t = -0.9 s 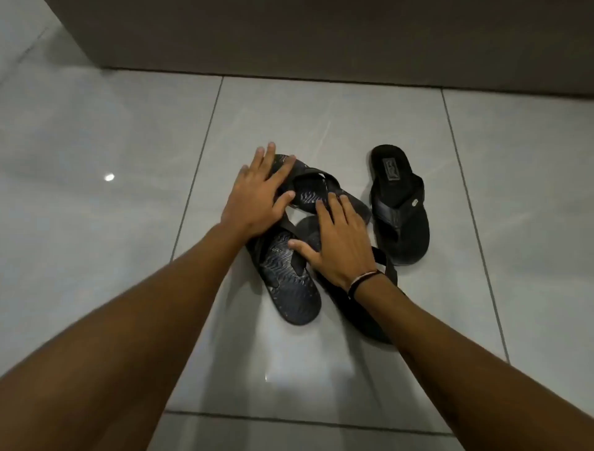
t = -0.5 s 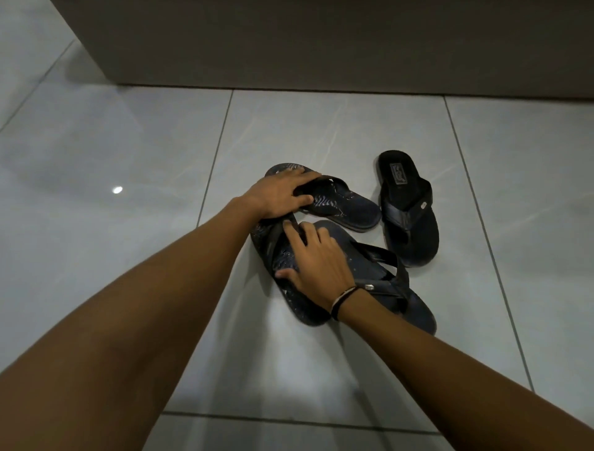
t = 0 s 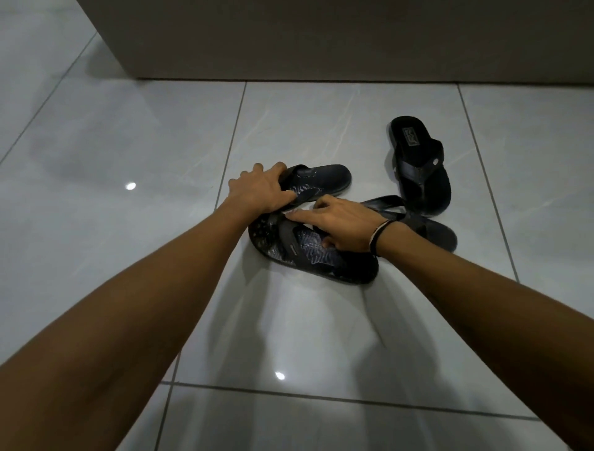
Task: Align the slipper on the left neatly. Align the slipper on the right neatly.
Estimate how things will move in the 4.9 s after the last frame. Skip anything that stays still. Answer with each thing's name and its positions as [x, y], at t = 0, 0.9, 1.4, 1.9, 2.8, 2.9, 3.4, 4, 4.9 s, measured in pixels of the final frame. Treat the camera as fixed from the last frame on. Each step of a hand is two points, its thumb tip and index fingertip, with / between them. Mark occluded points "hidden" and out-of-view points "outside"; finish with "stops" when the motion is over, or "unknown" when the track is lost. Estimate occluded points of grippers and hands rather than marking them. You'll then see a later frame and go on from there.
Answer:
dark flip-flop with white pattern: [292, 188] [282, 200] [265, 215] [229, 242] [223, 247] [230, 244] stops
dark flip-flop with white pattern: [311, 249] [308, 247] [301, 237] [279, 234] [272, 244] [278, 239] stops
black flip-flop with silver stud: [394, 221] [431, 231] [431, 231] [431, 231] [431, 231] [431, 231] [431, 229] [406, 228] [417, 229]
black flip-flop with silver stud: [420, 166] [420, 166] [420, 166] [420, 166] [420, 166] [420, 166] [432, 164] [460, 201] [484, 231]
left hand: [292, 195]/[279, 173] [286, 201]/[289, 175] [270, 215]/[274, 186] [225, 244]/[227, 213] [253, 212]/[243, 181] [277, 205]/[261, 165] [444, 250]/[424, 215] [396, 244]/[394, 210] [421, 264]/[418, 207]
right hand: [325, 240]/[291, 207] [289, 255]/[316, 224] [298, 260]/[309, 206] [277, 265]/[277, 210] [276, 248]/[287, 191] [301, 225]/[311, 180] [427, 192]/[420, 163] [440, 194]/[448, 191] [472, 227]/[464, 210]

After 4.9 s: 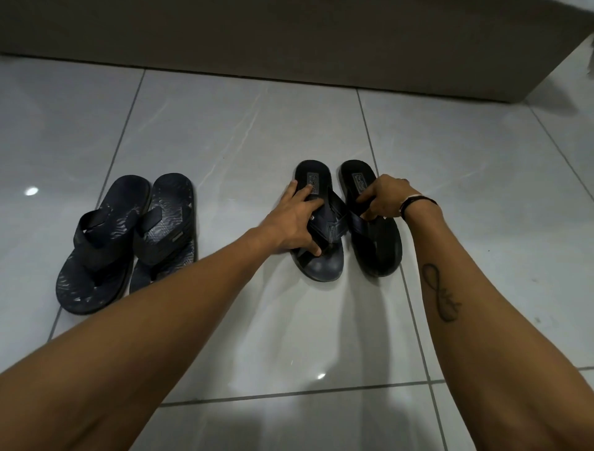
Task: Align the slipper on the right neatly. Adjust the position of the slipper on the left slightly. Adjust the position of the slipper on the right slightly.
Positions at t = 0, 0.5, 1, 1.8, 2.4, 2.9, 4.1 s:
dark flip-flop with white pattern: [104, 244] [104, 244] [104, 244] [22, 246] outside outside hidden
dark flip-flop with white pattern: [165, 236] [165, 236] [165, 236] [85, 244] [8, 254] outside hidden
black flip-flop with silver stud: [318, 220] [317, 222] [314, 226] [314, 226] [314, 226] [314, 226] [425, 240]
black flip-flop with silver stud: [370, 219] [369, 221] [365, 219] [365, 219] [365, 219] [365, 219] [466, 235]
left hand: [320, 253]/[319, 199] [317, 255]/[322, 202] [270, 233]/[263, 161] [18, 294]/[38, 205] outside [184, 210]/[172, 138] [441, 281]/[435, 222]
right hand: [365, 216]/[360, 201] [363, 219]/[359, 202] [301, 190]/[305, 141] [78, 286]/[97, 210] outside/[23, 215] [252, 176]/[261, 138] [465, 263]/[455, 221]

